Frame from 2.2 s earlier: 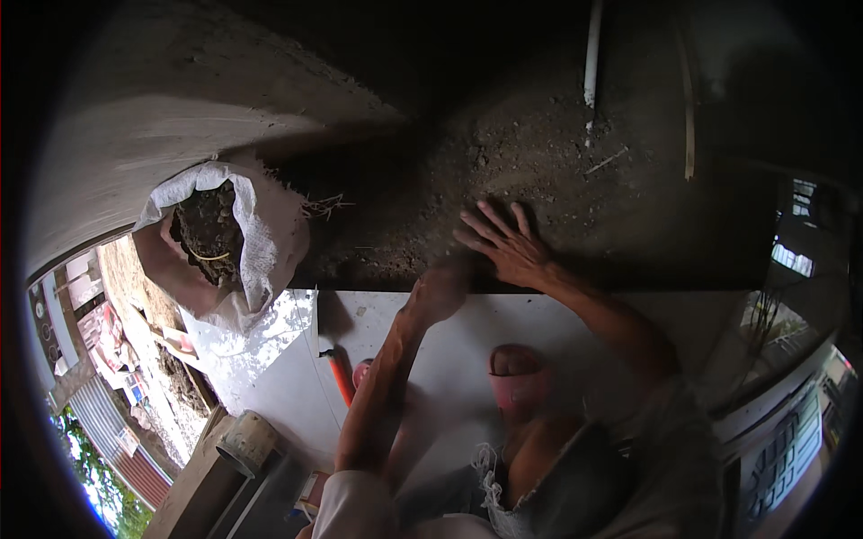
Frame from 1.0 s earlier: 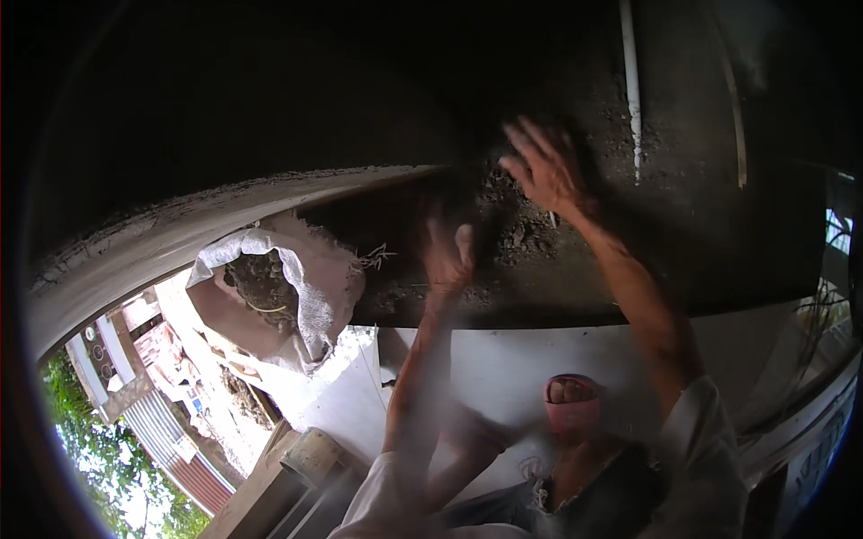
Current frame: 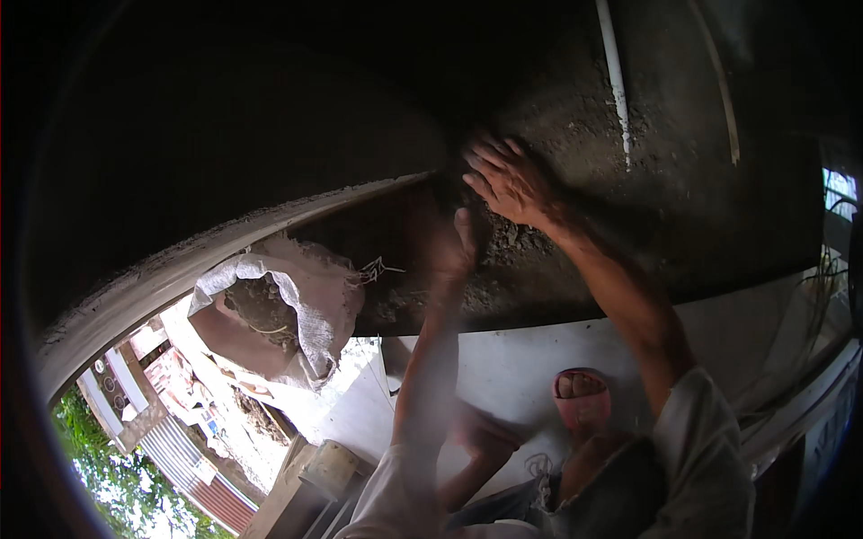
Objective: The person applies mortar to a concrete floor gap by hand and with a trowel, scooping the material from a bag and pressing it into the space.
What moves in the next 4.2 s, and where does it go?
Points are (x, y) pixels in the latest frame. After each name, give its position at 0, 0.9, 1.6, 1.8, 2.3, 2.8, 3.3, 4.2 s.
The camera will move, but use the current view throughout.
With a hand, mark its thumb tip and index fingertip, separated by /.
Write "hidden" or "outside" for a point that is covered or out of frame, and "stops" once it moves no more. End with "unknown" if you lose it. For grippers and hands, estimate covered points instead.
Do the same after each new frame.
handful of mortar rubble: (496, 229) hidden (480, 274) (387, 330) hidden hidden hidden hidden
left hand: (467, 208)/(426, 185) (461, 212)/(457, 191) (440, 263)/(451, 240) (339, 332)/(342, 297) (284, 345)/(273, 331) (395, 289)/(373, 285) (401, 293)/(367, 289) (497, 303)/(503, 252)
right hand: (469, 179)/(468, 148) (472, 217)/(466, 192) (488, 231)/(460, 236) (377, 286)/(350, 284) (423, 289)/(401, 245) (542, 306)/(512, 291) (513, 315)/(482, 303) (584, 293)/(576, 232)

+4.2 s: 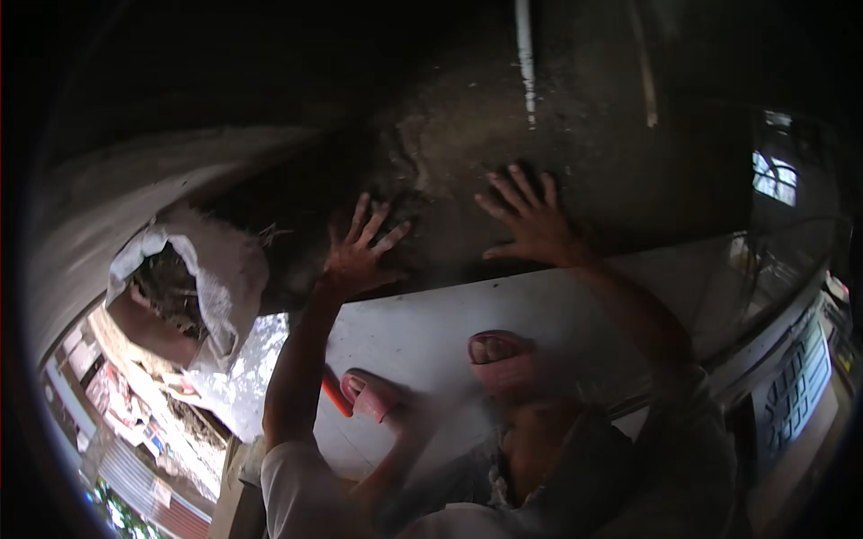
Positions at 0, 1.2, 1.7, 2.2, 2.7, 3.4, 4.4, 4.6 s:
left hand: (403, 273)/(405, 220) (338, 183)/(323, 162) (380, 198)/(374, 182) (311, 259)/(314, 243) (135, 363)/(126, 342) (401, 197)/(379, 169) (424, 228)/(428, 200) (425, 228)/(430, 211)
right hand: (491, 256)/(478, 195) (353, 206)/(358, 135) (387, 200)/(378, 178) (349, 239)/(328, 239) (215, 321)/(186, 272) (474, 135)/(505, 90) (498, 244)/(517, 215) (502, 244)/(519, 218)

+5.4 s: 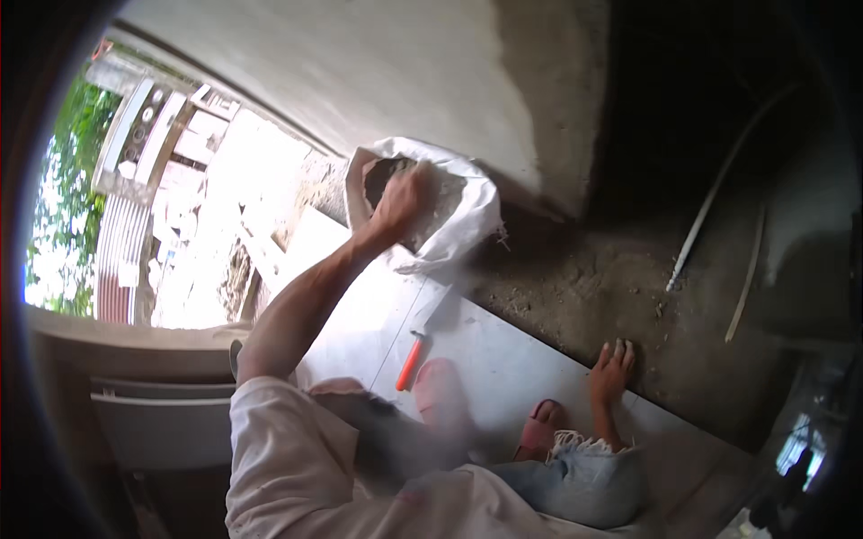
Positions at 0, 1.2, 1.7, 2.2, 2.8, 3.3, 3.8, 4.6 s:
white woven sack of rubble: (429, 205) (422, 198) (403, 196) (348, 164) (149, 207) (122, 238) (150, 176) (246, 87)
trowel with orange handle: (418, 336) (362, 321) (328, 254) (298, 181) (154, 271) (117, 309) (118, 222) (225, 111)
left hand: (445, 176)/(438, 181) (373, 334)/(366, 340) (387, 222)/(375, 231) (309, 180)/(311, 188) (153, 267)/(154, 270) (118, 299)/(120, 302) (127, 210)/(128, 216) (228, 111)/(227, 111)
right hand: (612, 345)/(624, 340) (493, 198)/(516, 199) (474, 218)/(488, 216) (429, 215)/(450, 206) (162, 191)/(179, 188) (132, 205)/(144, 203) (170, 157)/(179, 157) (258, 75)/(266, 71)

